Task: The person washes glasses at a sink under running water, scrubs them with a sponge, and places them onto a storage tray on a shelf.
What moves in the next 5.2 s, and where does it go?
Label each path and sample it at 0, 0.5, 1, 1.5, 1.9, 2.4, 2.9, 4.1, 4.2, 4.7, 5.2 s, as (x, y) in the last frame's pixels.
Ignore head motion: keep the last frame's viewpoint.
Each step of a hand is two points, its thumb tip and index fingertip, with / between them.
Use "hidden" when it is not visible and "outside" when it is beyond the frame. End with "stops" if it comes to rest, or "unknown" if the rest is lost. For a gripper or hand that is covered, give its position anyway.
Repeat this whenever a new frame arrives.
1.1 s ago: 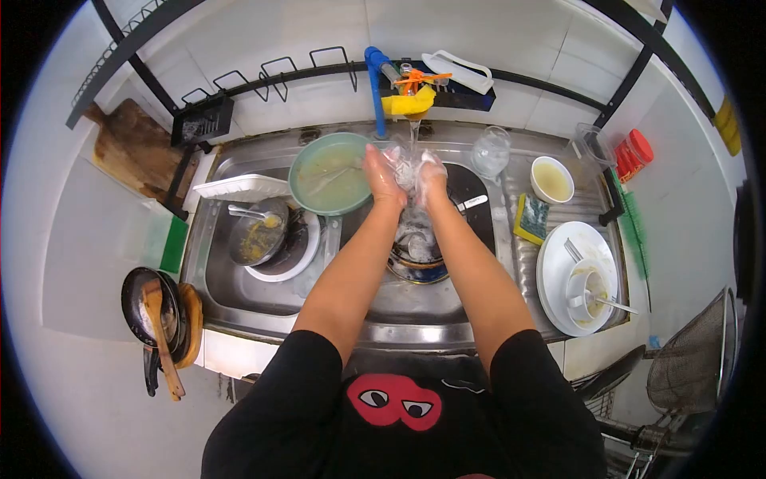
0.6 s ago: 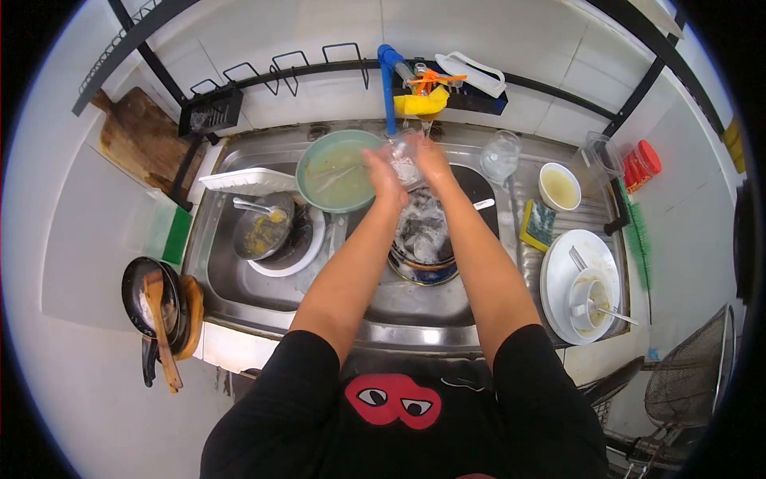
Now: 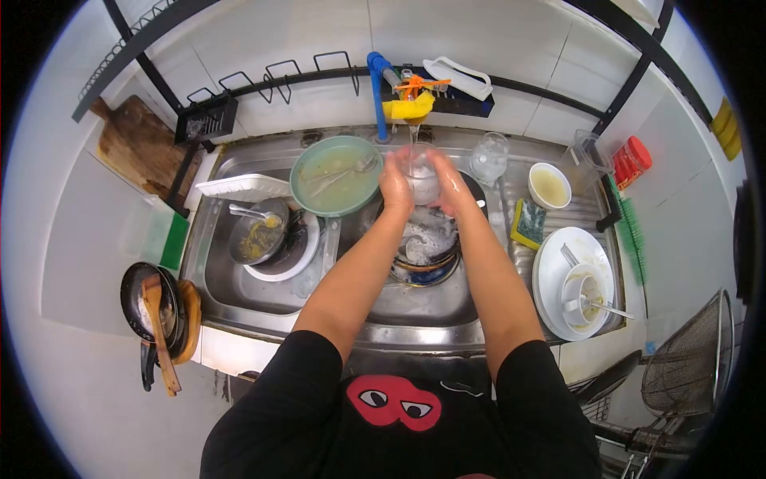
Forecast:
clear drinking glass: (419, 176) (413, 176) (427, 190) (425, 176) (415, 179) (402, 171) (416, 169) (401, 169) (402, 169) (399, 167) (441, 171)
left hand: (388, 153)/(408, 148) (402, 164)/(426, 172) (412, 142)/(413, 148) (436, 153)/(428, 150) (421, 181)/(412, 165) (387, 159)/(415, 157) (397, 143)/(418, 148) (386, 157)/(407, 156) (374, 157)/(407, 157) (374, 154)/(396, 152) (404, 113)/(414, 115)
right hand: (425, 163)/(426, 151) (419, 166)/(415, 160) (429, 176)/(426, 167) (425, 172)/(421, 172) (424, 153)/(416, 161) (410, 137)/(409, 134) (434, 163)/(424, 147) (416, 141)/(409, 156) (416, 138)/(408, 152) (406, 150)/(405, 146) (457, 174)/(453, 158)

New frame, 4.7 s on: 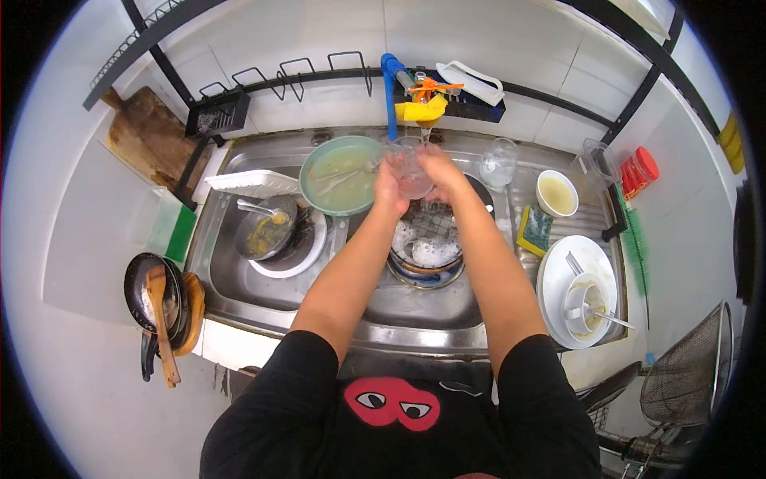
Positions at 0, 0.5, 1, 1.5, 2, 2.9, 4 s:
clear drinking glass: (409, 169) (450, 175) (424, 169) (424, 179) (423, 172) (417, 166) (418, 209)
left hand: (384, 155)/(407, 154) (415, 116)/(425, 118) (401, 166)/(425, 176) (404, 158)/(425, 168) (399, 164)/(420, 173) (401, 150)/(421, 153) (427, 244)/(410, 191)
right hand: (417, 152)/(416, 149) (466, 178)/(462, 162) (439, 172)/(431, 158) (440, 179)/(437, 169) (438, 163)/(437, 160) (437, 171)/(436, 163) (401, 227)/(422, 188)

